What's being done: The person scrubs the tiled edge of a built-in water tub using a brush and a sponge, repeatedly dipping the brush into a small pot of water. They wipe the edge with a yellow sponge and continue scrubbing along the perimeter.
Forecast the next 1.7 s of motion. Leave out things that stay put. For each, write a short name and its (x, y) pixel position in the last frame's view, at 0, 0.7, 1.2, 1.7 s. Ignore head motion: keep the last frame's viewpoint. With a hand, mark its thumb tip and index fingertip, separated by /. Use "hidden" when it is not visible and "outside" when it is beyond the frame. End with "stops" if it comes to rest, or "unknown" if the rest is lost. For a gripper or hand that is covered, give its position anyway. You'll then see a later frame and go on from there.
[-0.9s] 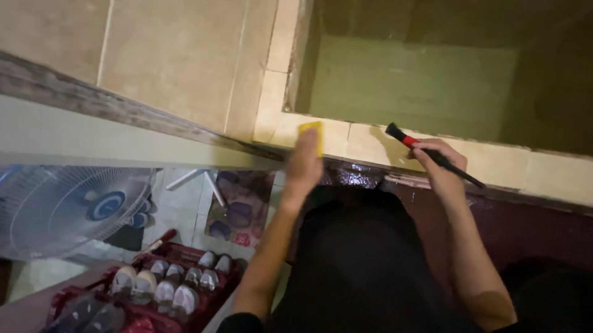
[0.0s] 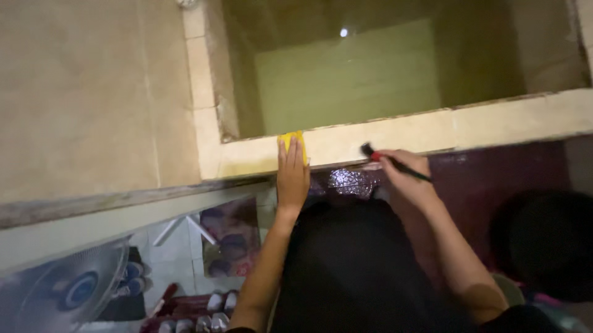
yellow sponge: (293, 146) (460, 143) (513, 161) (543, 174)
black brush with red band: (397, 165) (538, 175) (583, 206) (569, 199)
left hand: (309, 161)/(299, 142) (445, 162)/(470, 140) (495, 171)/(502, 160) (558, 167)/(544, 163)
right hand: (387, 155)/(385, 149) (530, 157)/(524, 151) (583, 178)/(562, 166) (569, 169)/(557, 172)

